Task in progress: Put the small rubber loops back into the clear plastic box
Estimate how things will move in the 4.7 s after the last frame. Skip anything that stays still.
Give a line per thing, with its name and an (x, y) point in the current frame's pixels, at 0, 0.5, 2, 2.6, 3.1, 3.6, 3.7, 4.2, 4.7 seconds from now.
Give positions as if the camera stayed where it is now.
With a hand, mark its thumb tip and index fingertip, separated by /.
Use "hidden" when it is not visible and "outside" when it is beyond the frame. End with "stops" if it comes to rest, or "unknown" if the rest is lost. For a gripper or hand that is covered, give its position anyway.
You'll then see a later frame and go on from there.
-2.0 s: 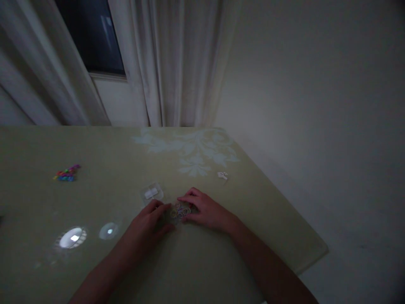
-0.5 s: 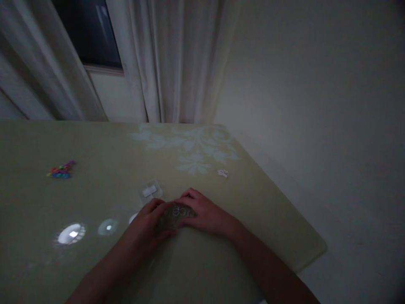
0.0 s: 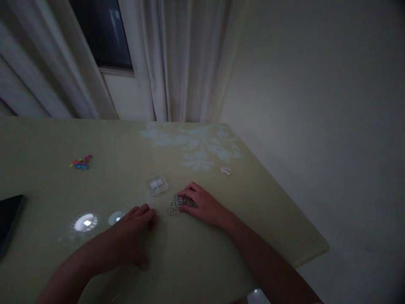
small clear plastic box: (157, 185) (157, 185) (157, 185) (166, 190) stops
bunch of light blue rubber loops: hidden hidden hidden hidden (186, 197) (180, 201) (180, 201) (178, 200) (175, 201)
left hand: (143, 249)/(150, 230) (140, 276)/(145, 244) (172, 207)/(175, 203) (161, 200)/(166, 200) (163, 205)/(164, 205) (175, 207)/(178, 202) (174, 205)/(177, 203) (172, 204)/(175, 200) (169, 203)/(175, 196)
right hand: (178, 210)/(175, 196) (176, 207)/(175, 195) (187, 194)/(182, 193) (176, 206)/(177, 200) (185, 198)/(183, 196) (179, 202)/(179, 199) (178, 203)/(178, 200) (177, 205)/(177, 201) (176, 206)/(174, 203)

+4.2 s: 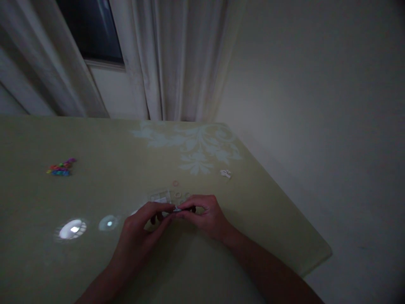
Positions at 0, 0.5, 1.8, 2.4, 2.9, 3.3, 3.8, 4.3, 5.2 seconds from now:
bunch of light blue rubber loops: (177, 209) (173, 211) (173, 213) (173, 213) (164, 207) (157, 201) (161, 202) (163, 210) (174, 218)
left hand: (170, 215)/(173, 209) (167, 214)/(173, 206) (168, 215)/(174, 210) (167, 215)/(173, 209) (160, 207)/(165, 203) (156, 201)/(157, 197) (159, 203)/(160, 201) (161, 207)/(166, 205) (169, 217)/(176, 214)
right hand: (175, 216)/(175, 211) (175, 217)/(172, 213) (176, 216)/(172, 214) (177, 215)/(173, 215) (178, 210)/(177, 207) (185, 203)/(183, 200) (184, 207)/(184, 207) (185, 212)/(187, 210) (176, 220)/(179, 222)

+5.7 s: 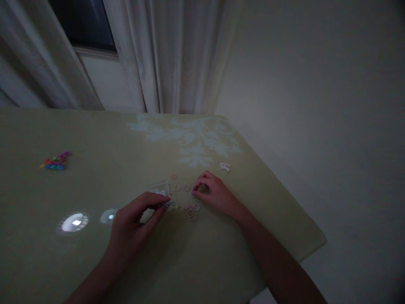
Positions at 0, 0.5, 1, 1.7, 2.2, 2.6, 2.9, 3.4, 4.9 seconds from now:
bunch of light blue rubber loops: (166, 205) (163, 203) (161, 199) (164, 203) (171, 209) (160, 199) (164, 202) (166, 204) (169, 208)
left hand: (164, 205)/(168, 202) (162, 202)/(167, 199) (159, 200)/(162, 195) (162, 203)/(166, 198) (167, 207)/(174, 204) (161, 199)/(161, 196) (162, 202)/(166, 200) (163, 203)/(168, 200) (164, 205)/(173, 203)
right hand: (194, 193)/(194, 193) (195, 199)/(196, 198) (197, 197)/(197, 197) (186, 202)/(187, 201) (176, 206)/(178, 207) (175, 210)/(174, 208) (179, 205)/(178, 204) (175, 205)/(173, 202) (181, 204)/(182, 203)

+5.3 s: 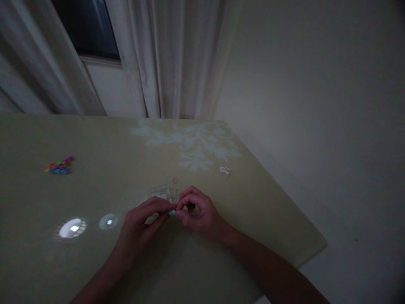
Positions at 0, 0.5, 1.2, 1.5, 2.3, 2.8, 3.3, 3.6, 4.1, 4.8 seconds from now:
bunch of light blue rubber loops: (172, 212) (166, 207) (173, 212) (174, 214) (159, 205) (151, 200) hidden hidden hidden hidden
left hand: (167, 211)/(175, 208) (163, 207)/(168, 201) (166, 211)/(176, 207) (168, 212)/(177, 209) (143, 207)/(161, 205) (144, 201)/(154, 197) (140, 194)/(147, 192) (143, 208)/(160, 203) (141, 208)/(158, 203) (169, 209)/(175, 201)
right hand: (178, 213)/(178, 213) (176, 218)/(178, 214) (179, 210)/(183, 212) (176, 212)/(180, 214) (187, 189)/(190, 193) (192, 188)/(192, 190) (191, 189)/(191, 191) (190, 190)/(191, 192) (188, 201)/(186, 199) (178, 208)/(182, 207)

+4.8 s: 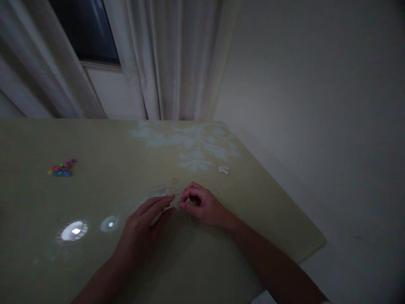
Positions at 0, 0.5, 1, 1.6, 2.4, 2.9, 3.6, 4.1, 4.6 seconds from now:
bunch of pale pink rubber loops: hidden (168, 204) (170, 212) (167, 211) (174, 218) (174, 218) (171, 213) (170, 211) (174, 215)
left hand: (169, 209)/(175, 200) (165, 205)/(168, 201) (172, 209)/(171, 206) (170, 207)/(164, 209) (176, 214)/(176, 217) (175, 215)/(181, 210) (171, 211)/(174, 211) (169, 210)/(173, 208) (176, 212)/(180, 211)
right hand: (178, 207)/(181, 206) (178, 200)/(179, 198) (177, 204)/(181, 209) (202, 208)/(200, 206) (176, 217)/(182, 213) (179, 212)/(183, 210) (194, 226)/(191, 221) (196, 225)/(195, 222) (186, 214)/(191, 210)

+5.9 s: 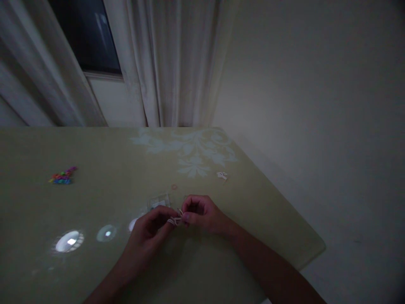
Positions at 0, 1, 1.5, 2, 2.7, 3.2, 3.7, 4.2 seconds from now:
bunch of pale pink rubber loops: (174, 221) (171, 219) (178, 230) (177, 225) (171, 217) (170, 217) (170, 218) (175, 223)
left hand: (177, 219)/(177, 219) (172, 215)/(170, 218) (179, 226)/(180, 228) (177, 223)/(182, 219) (172, 216)/(174, 213) (171, 216)/(176, 210) (172, 216)/(175, 214) (173, 222)/(179, 221)
right hand: (181, 218)/(184, 216) (193, 258)/(188, 251) (184, 225)/(185, 221) (179, 225)/(181, 223) (192, 199)/(193, 201) (195, 212)/(192, 212) (194, 211)/(192, 211) (185, 218)/(186, 217)

